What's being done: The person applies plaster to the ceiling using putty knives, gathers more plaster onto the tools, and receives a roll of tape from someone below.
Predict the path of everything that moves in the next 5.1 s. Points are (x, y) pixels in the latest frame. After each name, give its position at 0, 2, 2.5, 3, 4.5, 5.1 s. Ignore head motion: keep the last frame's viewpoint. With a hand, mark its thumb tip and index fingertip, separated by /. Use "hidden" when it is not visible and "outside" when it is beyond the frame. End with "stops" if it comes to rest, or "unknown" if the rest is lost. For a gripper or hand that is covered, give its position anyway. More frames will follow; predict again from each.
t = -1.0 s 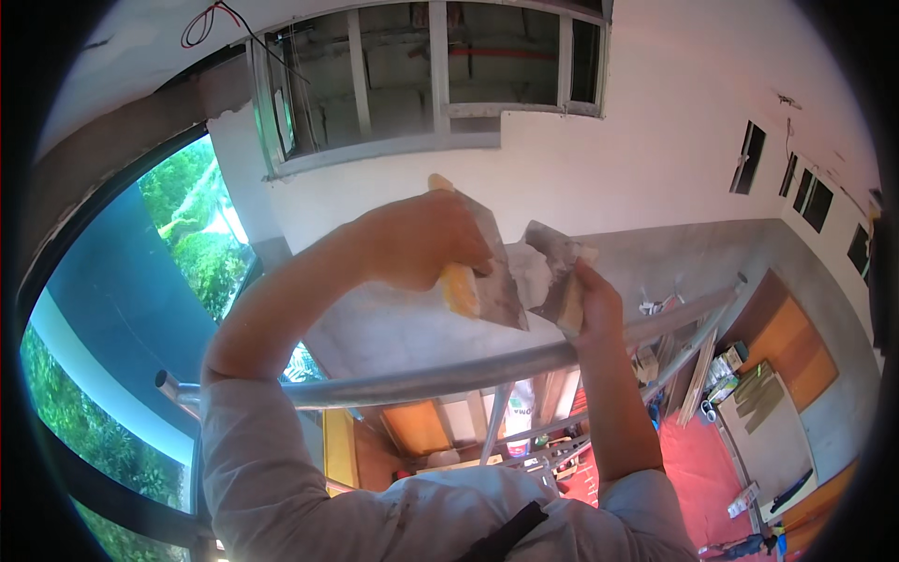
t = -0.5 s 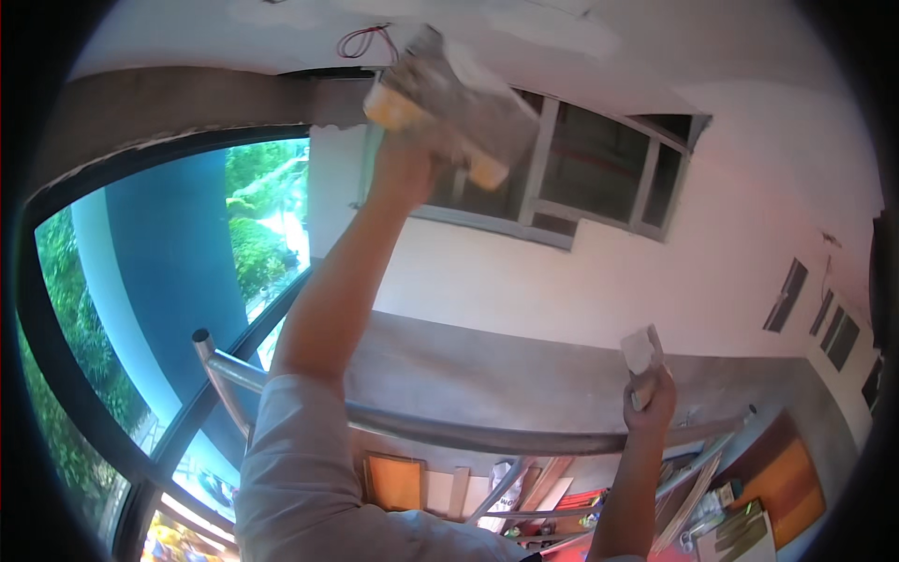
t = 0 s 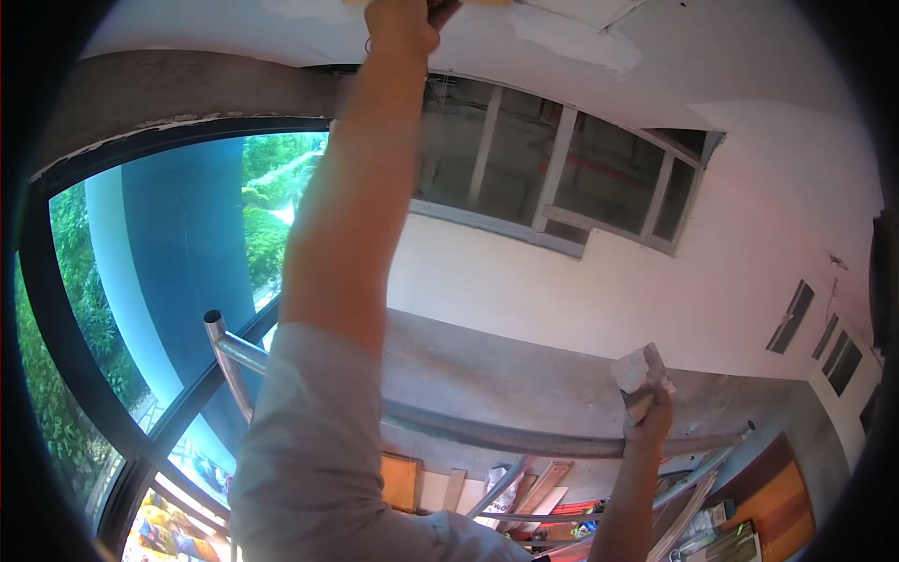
wide putty knife with yellow handle: (457, 3) (382, 2) (554, 12) (689, 231) (707, 488) (705, 466)
smaller putty knife with wooden handle: (642, 377) (635, 377) (629, 374) (676, 400) (721, 538) (719, 540)
left hand: outside outside/(392, 3) (592, 28)/(565, 20) (660, 262)/(658, 228) (682, 483)/(716, 484) (687, 456)/(721, 450)
right hand: (661, 377)/(654, 359) (656, 376)/(648, 363) (651, 375)/(645, 363) (697, 405)/(684, 399) (740, 545)/(732, 535) (738, 547)/(733, 524)

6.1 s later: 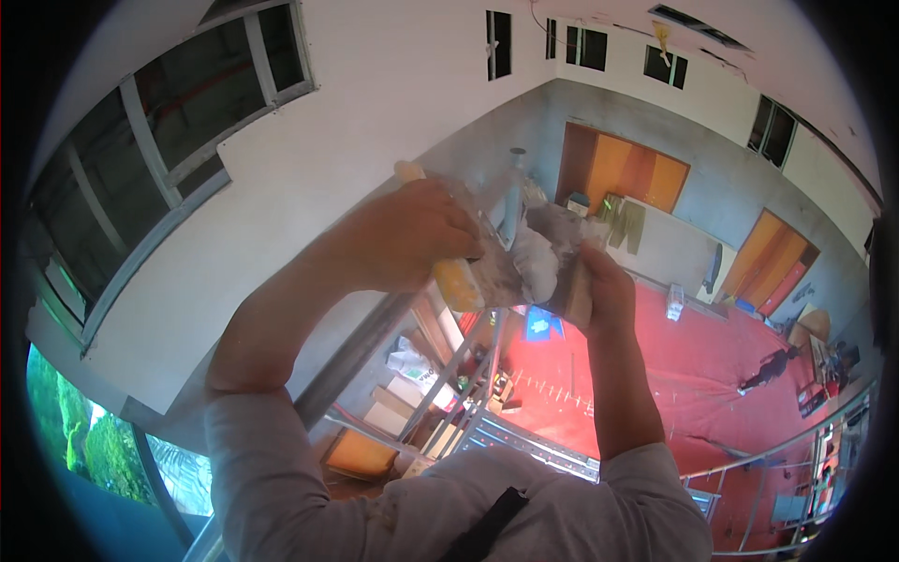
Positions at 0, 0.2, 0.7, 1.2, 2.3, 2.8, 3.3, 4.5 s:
wide putty knife with yellow handle: (466, 250) (434, 215) hidden hidden hidden hidden hidden (275, 260)
smaller putty knife with wooden handle: (556, 261) (567, 214) (418, 179) (383, 203) (379, 206) (371, 208) (382, 203) (362, 220)
left hand: (426, 263)/(469, 250) (397, 228)/(439, 211) (105, 118)/(93, 87) unknown
right hand: (585, 242)/(569, 235) (596, 209)/(575, 196) (446, 160)/(423, 150) (398, 181)/(373, 174) (395, 188)/(386, 180) (388, 187)/(378, 178) (397, 186)/(387, 178) (371, 194)/(363, 193)

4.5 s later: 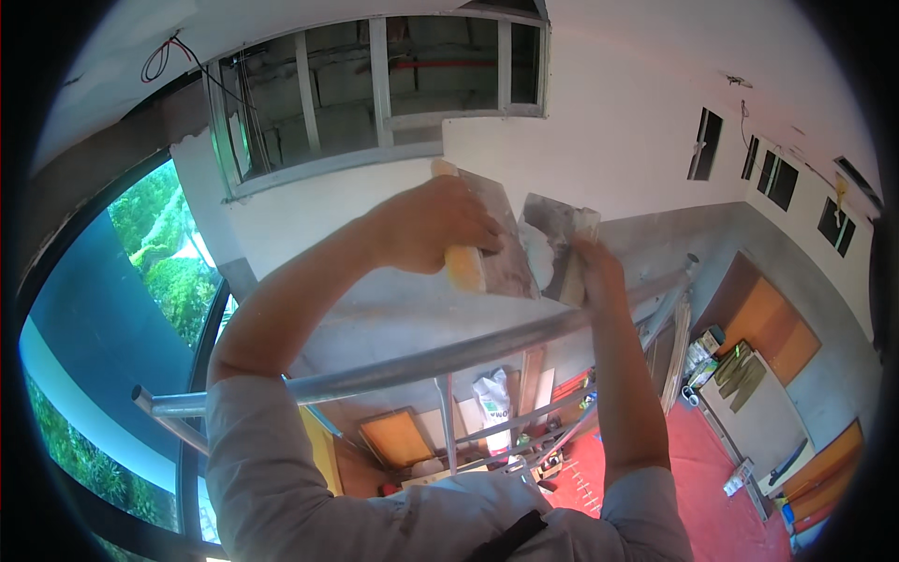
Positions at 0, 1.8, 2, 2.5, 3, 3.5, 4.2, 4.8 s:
wide putty knife with yellow handle: (486, 236) outside outside outside (199, 10) outside outside (123, 82)
smaller putty knife with wooden handle: (558, 247) (560, 238) (575, 242) (574, 243) (567, 238) (582, 241) stops
left hand: (452, 252)/(489, 244) outside outside outside outside/(220, 2) outside outside (134, 77)/(111, 80)
right hand: (576, 231)/(568, 227) (579, 231)/(574, 225) (593, 234)/(588, 227) (591, 235)/(588, 227) (588, 233)/(585, 225) (596, 238)/(594, 229) stops

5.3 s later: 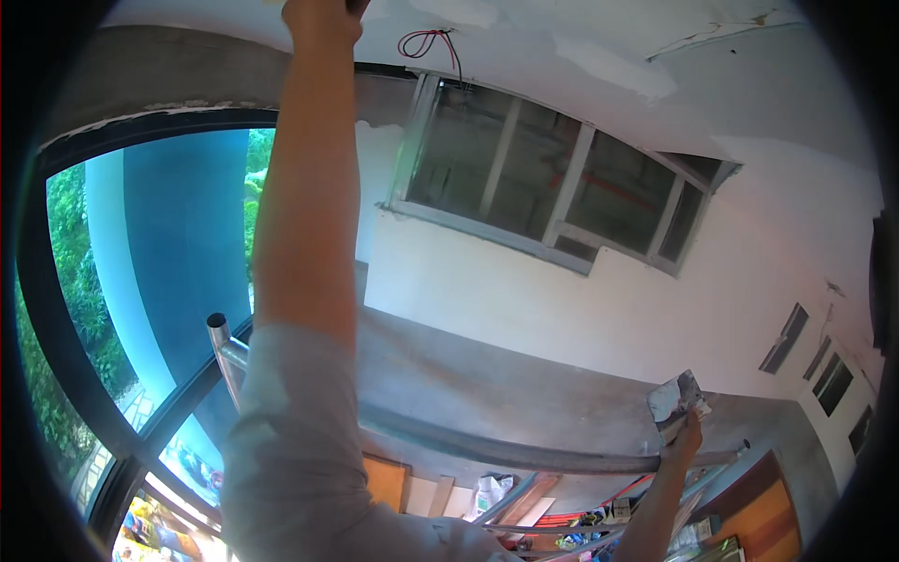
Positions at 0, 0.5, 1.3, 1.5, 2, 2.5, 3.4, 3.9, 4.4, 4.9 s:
wide putty knife with yellow handle: (351, 4) (418, 10) (566, 62) (373, 9) (572, 31) (712, 175) (609, 402) (627, 387) (672, 525) (642, 480)
smaller putty knife with wooden handle: (676, 403) (678, 404) (677, 403) (671, 402) (668, 398) (672, 403) (659, 396) (744, 422) (724, 520) (684, 489)
left hand: outside (442, 11)/(427, 12) (575, 78)/(561, 76) (416, 17)/(399, 21) (602, 48)/(559, 26) (714, 198)/(701, 191) (575, 434)/(617, 395) (617, 417)/(628, 396) (667, 481)/(688, 492) (627, 440)/(652, 446)
right hand: (692, 405)/(689, 395) (694, 409)/(691, 402) (690, 405)/(687, 397) (688, 406)/(685, 396) (683, 402)/(683, 393) (684, 404)/(683, 396) (686, 399)/(670, 379) (760, 440)/(755, 419) (714, 531)/(750, 528) (673, 511)/(698, 504)

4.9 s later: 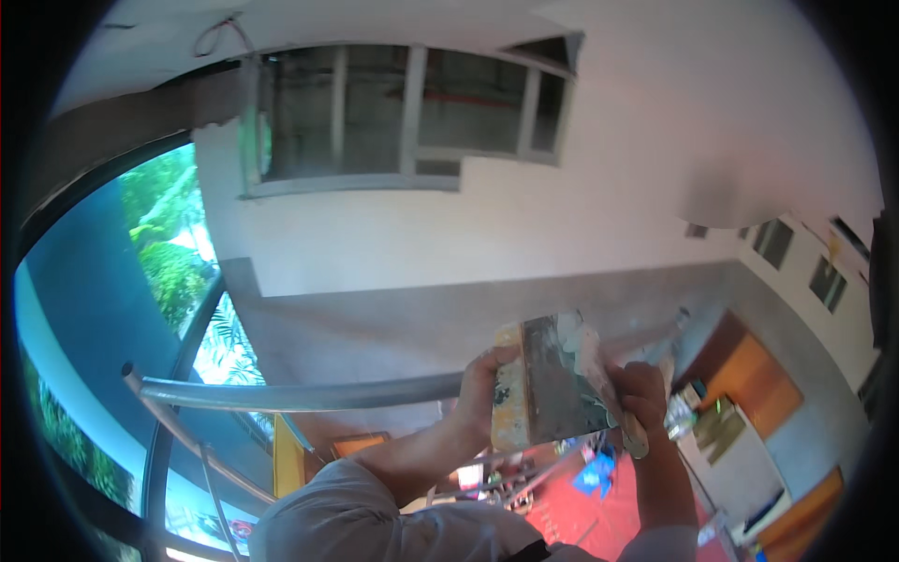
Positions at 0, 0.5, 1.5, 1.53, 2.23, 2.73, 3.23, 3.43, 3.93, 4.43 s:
wide putty knife with yellow handle: (548, 382) (347, 114) outside outside outside outside outside outside outside outside
smaller putty knife with wooden handle: (601, 382) (578, 252) (566, 294) (573, 296) (562, 294) stops
left hand: (511, 343)/(547, 342) (352, 132)/(347, 118) (569, 5)/outside (573, 15)/outside outside outside (558, 3)/outside outside outside outside
right hand: (600, 410)/(624, 398) (581, 268)/(591, 256) (571, 300)/(580, 291) (579, 302)/(587, 293) (565, 296)/(574, 288) stops

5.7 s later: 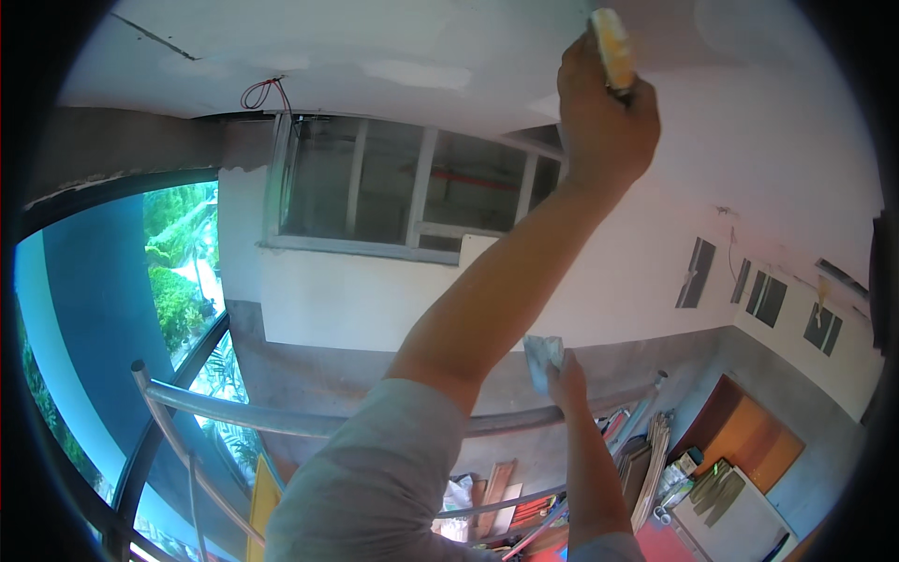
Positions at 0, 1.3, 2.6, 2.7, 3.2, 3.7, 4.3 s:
wide putty knife with yellow handle: (610, 49) (555, 343) (461, 195) (439, 111) (543, 16) (543, 13) (483, 67)
smaller putty knife with wooden handle: (545, 361) (599, 363) (576, 372) (565, 380) (543, 407) (552, 407) (552, 403)
left hand: (627, 77)/(600, 51) (524, 355)/(558, 333) (444, 222)/(452, 214) (461, 139)/(464, 136) (576, 41)/outside (575, 33)/outside (529, 64)/(498, 51)
right hand: (548, 360)/(560, 352) (616, 360)/(610, 349) (597, 359)/(587, 355) (585, 358)/(572, 362) (557, 378)/(548, 383) (564, 376)/(552, 382) (564, 375)/(554, 382)

